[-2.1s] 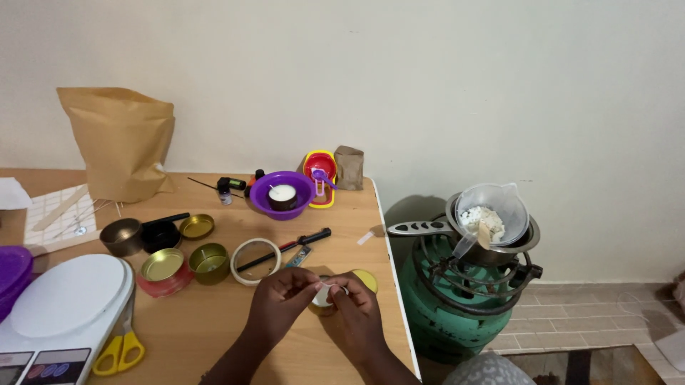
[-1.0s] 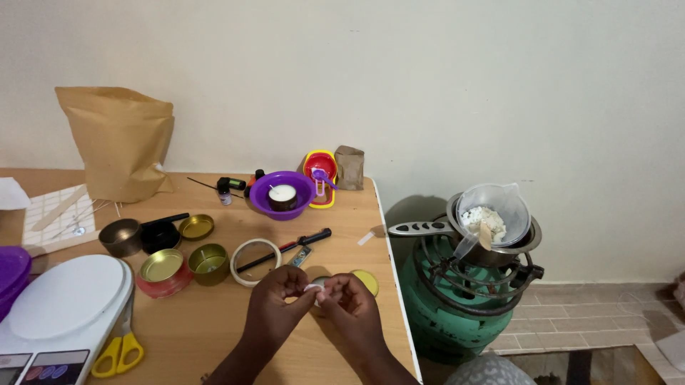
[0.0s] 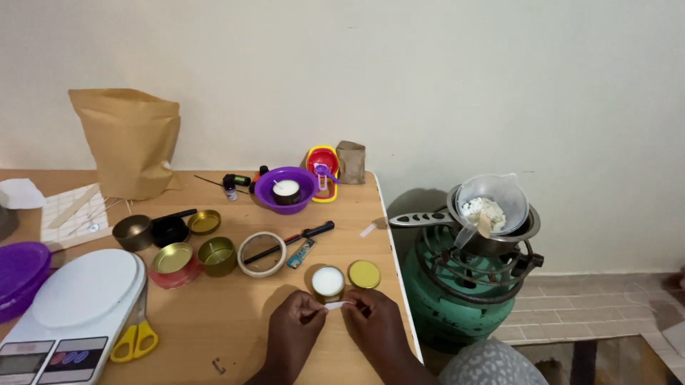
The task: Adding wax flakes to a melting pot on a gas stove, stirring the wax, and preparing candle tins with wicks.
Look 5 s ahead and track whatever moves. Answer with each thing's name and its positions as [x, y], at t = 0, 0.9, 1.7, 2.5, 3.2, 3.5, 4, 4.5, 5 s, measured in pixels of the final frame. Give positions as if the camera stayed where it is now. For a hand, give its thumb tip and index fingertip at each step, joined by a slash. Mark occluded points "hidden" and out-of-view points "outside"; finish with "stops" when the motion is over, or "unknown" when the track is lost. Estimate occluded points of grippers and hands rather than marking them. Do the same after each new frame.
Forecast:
white sticker label: [334, 305] [335, 301] [333, 300] [328, 295] [326, 297] [344, 287] [350, 284] [353, 281] [354, 289]
gold tin filled with white wax: [327, 283] [327, 283] [327, 283] [329, 279] [325, 281] [337, 277] [349, 275] stops
left hand: [324, 311]/[317, 312] [325, 307]/[316, 303] [324, 305]/[308, 278] [319, 296]/[314, 278] [331, 308]/[325, 267] [341, 290]/[340, 271] [342, 277]/[346, 270] [345, 279]/[346, 269] [359, 283]/[356, 274]
right hand: [347, 305]/[345, 303] [348, 298]/[355, 300] [347, 296]/[354, 297] [343, 294]/[340, 269] [331, 306]/[338, 265] [341, 287]/[345, 267] [361, 277]/[361, 270] [362, 275]/[361, 267] [358, 283]/[364, 271]

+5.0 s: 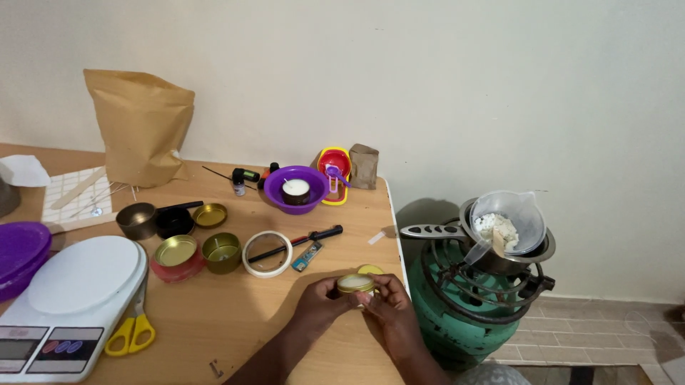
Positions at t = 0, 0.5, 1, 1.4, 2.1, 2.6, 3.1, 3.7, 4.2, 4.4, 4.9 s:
white sticker label: [361, 301] [362, 303] [366, 294] [363, 293] [364, 298] [361, 302] [355, 331] hidden hidden hidden hidden
gold tin filled with white wax: [356, 289] [357, 291] [360, 290] [358, 287] [358, 294] [357, 295] [346, 319] [347, 319] [354, 319] stops
black marker pen: [181, 206] [181, 206] [181, 206] [181, 206] [193, 199] [200, 194] [311, 269] [331, 253] [330, 243] [329, 244] [342, 245]
left hand: [367, 295]/[363, 285] [360, 298]/[359, 292] [358, 293]/[358, 289] [353, 294]/[357, 285] [195, 183]/[203, 180] [194, 198]/[192, 197] [291, 223]/[302, 227] [302, 262]/[307, 234] [260, 259]/[298, 229] [257, 257]/[304, 231] [270, 257]/[323, 235]
right hand: [364, 294]/[371, 281] [368, 295]/[370, 283] [380, 282]/[370, 280] [380, 284]/[366, 272] [355, 299]/[360, 276] [354, 308]/[362, 275] [357, 344]/[355, 280] [346, 350]/[367, 286] [346, 352]/[373, 292] [347, 350]/[376, 294] [346, 347]/[375, 300]

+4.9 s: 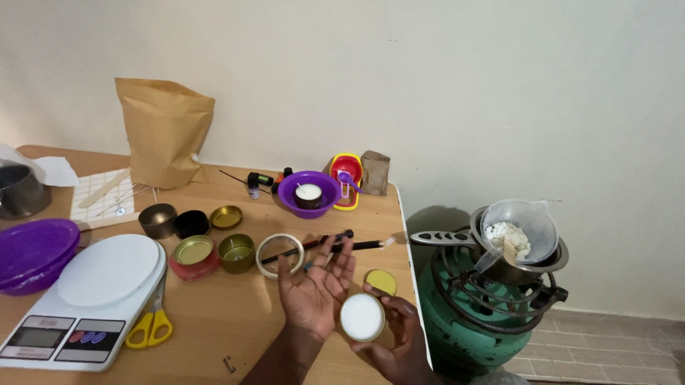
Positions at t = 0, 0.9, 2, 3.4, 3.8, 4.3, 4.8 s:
white sticker label: hidden [348, 305] hidden [353, 321] [354, 322] [359, 327] hidden
gold tin filled with white wax: [362, 318] [343, 289] [361, 309] [352, 301] [353, 301] [357, 306] [359, 333]
black marker pen: [351, 247] [382, 288] [408, 311] [418, 308] stops
left hand: [282, 256]/[333, 237] [318, 259]/[358, 260] [332, 260]/[385, 273] [331, 256]/[381, 276] [330, 256]/[380, 277] [334, 259]/[385, 279] [368, 275]/[389, 309]
right hand: [353, 346]/[383, 301] [373, 313]/[375, 334] [408, 301]/[388, 300] [430, 296]/[411, 306] [429, 298]/[424, 295] [419, 289]/[407, 308] [421, 290]/[412, 304]

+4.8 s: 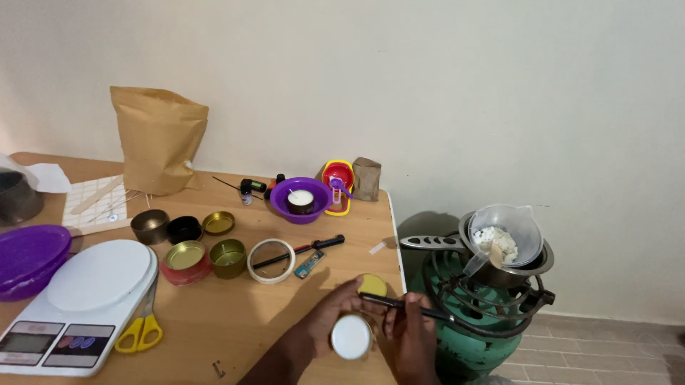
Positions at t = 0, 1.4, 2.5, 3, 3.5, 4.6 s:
gold tin filled with white wax: [351, 336] [354, 295] hidden hidden [419, 374] [357, 294]
black marker pen: [408, 308] [440, 354] hidden hidden [521, 349] [423, 312]
black pen cap: hidden [350, 272] hidden hidden [402, 282] [348, 262]
left hand: [360, 279]/[381, 312] [343, 274]/[359, 272] unknown
right hand: [413, 293]/[404, 307] [421, 321]/[419, 305] unknown

